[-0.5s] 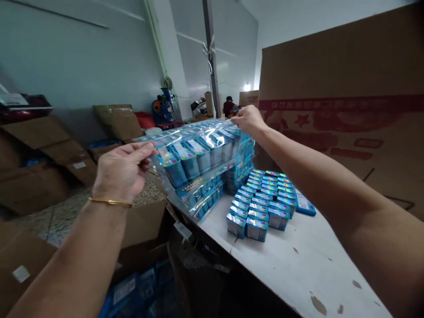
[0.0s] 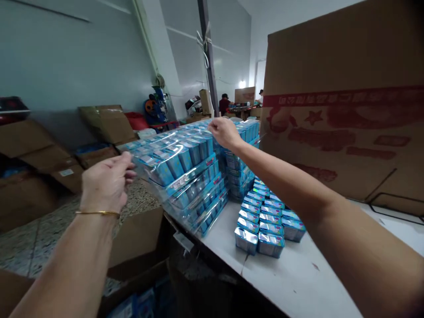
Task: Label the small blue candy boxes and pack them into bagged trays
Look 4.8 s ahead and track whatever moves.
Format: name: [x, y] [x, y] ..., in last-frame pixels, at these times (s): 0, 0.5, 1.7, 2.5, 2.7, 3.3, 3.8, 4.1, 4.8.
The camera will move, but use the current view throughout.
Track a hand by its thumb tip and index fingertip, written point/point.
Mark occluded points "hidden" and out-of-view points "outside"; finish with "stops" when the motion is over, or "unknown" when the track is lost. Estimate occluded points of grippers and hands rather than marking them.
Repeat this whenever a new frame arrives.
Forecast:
bagged tray of blue candy boxes: [176, 153] hidden [190, 159] stops
left hand: [129, 161]/[129, 162] outside outside outside outside outside outside outside outside
right hand: [213, 131]/[212, 135] outside unknown

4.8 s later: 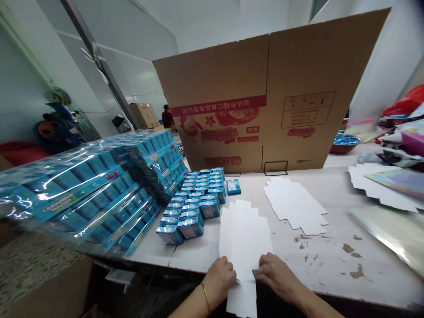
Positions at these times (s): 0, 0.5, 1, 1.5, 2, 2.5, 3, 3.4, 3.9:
white and blue foldable cardboard tray: [244, 247] [241, 241] [243, 233] [242, 225] [238, 226] [241, 224] [241, 224] [235, 231] [242, 240]
left hand: [233, 276]/[230, 280] [238, 265]/[238, 270] [244, 261]/[242, 265] [247, 258]/[245, 263] [240, 256]/[242, 256] [244, 261]/[245, 256] [245, 261]/[248, 260] [247, 272]/[249, 275] [234, 235]/[230, 229]
right hand: [258, 274]/[260, 283] [247, 264]/[249, 269] [262, 287]/[251, 258] [257, 266]/[252, 265] [257, 258]/[253, 250] [260, 266]/[252, 247] [259, 268]/[252, 241] [261, 261]/[255, 241] [255, 217]/[255, 207]

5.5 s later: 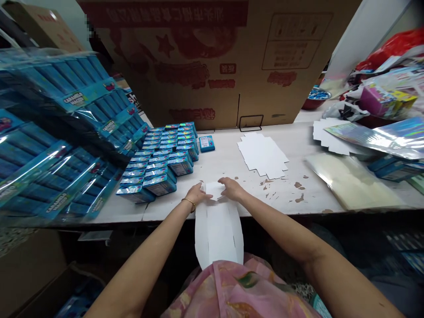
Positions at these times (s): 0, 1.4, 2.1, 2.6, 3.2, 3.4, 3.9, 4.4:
white and blue foldable cardboard tray: [219, 225] [213, 197] [213, 196] [224, 203] [219, 198] [220, 198] [217, 196] [210, 199]
left hand: [213, 196]/[204, 184] [209, 222]/[209, 213] [211, 212]/[209, 215] [201, 208]/[216, 198] [215, 210]/[213, 208] [215, 212]/[211, 214] [210, 191]/[203, 182] [200, 194]/[194, 186]
right hand: [223, 194]/[218, 182] [231, 187]/[233, 186] [230, 206]/[228, 207] [224, 183]/[220, 182] [229, 209]/[230, 207] [229, 210]/[233, 208] [235, 181]/[234, 169] [210, 163]/[212, 156]

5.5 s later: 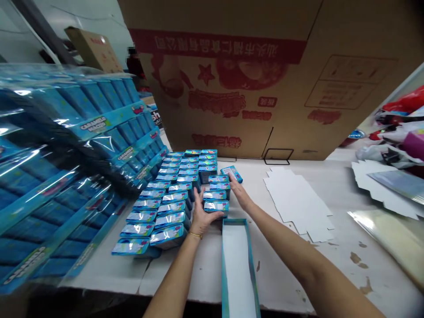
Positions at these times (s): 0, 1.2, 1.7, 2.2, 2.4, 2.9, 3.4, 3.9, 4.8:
white and blue foldable cardboard tray: [238, 269] [238, 269] [238, 269] [238, 269] [238, 269] [243, 274] [252, 284] [252, 285] [240, 269]
bunch of four blue candy boxes: [217, 193] [218, 191] [245, 234] [246, 243] [246, 251] [247, 258] [246, 263] [238, 252] [238, 252]
left hand: [223, 210]/[196, 186] [217, 198]/[207, 182] [253, 259]/[224, 217] [252, 266]/[226, 226] [251, 273]/[228, 231] [240, 286]/[225, 253] [247, 299]/[222, 263] [244, 295]/[223, 260] [225, 300]/[232, 276]

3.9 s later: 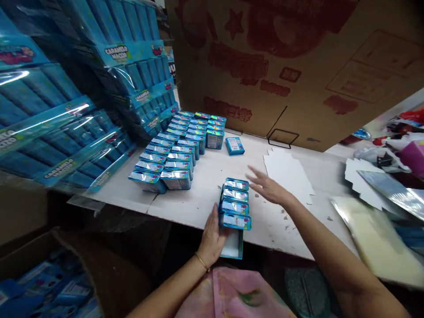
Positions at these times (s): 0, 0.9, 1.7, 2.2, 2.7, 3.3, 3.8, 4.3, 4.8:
white and blue foldable cardboard tray: [233, 230] [226, 217] [224, 219] [225, 209] [225, 210] [227, 211] stops
bunch of four blue candy boxes: [235, 202] [235, 202] [235, 202] [235, 202] [235, 202] [235, 202] [235, 202] [235, 202] [238, 194]
small blue candy box: [235, 145] [235, 145] [244, 158] [281, 221] [226, 218] [230, 212] [230, 212] [230, 212] [230, 218]
small blue candy box: [176, 179] [176, 179] [176, 179] [176, 179] [176, 179] [175, 180] [185, 210] [228, 237] [225, 232]
left hand: [229, 228]/[216, 204] [213, 229]/[221, 216] [210, 227]/[214, 206] [214, 231]/[212, 213] [213, 233]/[214, 218] [183, 233]/[182, 219] [204, 243]/[204, 227] [213, 240]/[212, 227] [222, 211]/[211, 193]
right hand: [247, 189]/[240, 177] [248, 200]/[232, 191] [243, 161]/[244, 149] [296, 228]/[297, 221] [235, 235]/[225, 224] [173, 185]/[174, 163] [199, 214]/[190, 193] [242, 248]/[228, 230] [285, 211]/[284, 197]

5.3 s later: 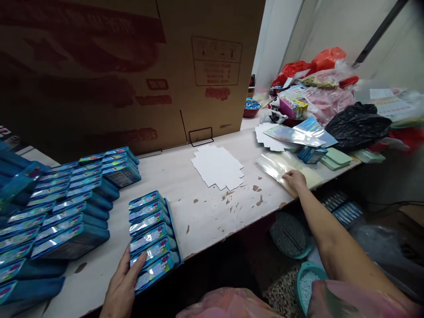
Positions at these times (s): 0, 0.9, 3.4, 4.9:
white and blue foldable cardboard tray: [156, 247] [136, 295] [166, 285] [160, 277]
bunch of four blue candy boxes: [149, 222] [132, 246] [160, 252] [155, 245]
small blue candy box: [154, 252] hidden [168, 302] [161, 290]
small blue candy box: [157, 272] outside outside [164, 317]
clear plastic bag: [282, 171] hidden [142, 205] [132, 207]
left hand: [145, 251]/[138, 238] [109, 270]/[130, 246] unknown
right hand: [284, 177]/[287, 176] [149, 301]/[117, 276] [180, 221]/[179, 208] [174, 230]/[174, 232]

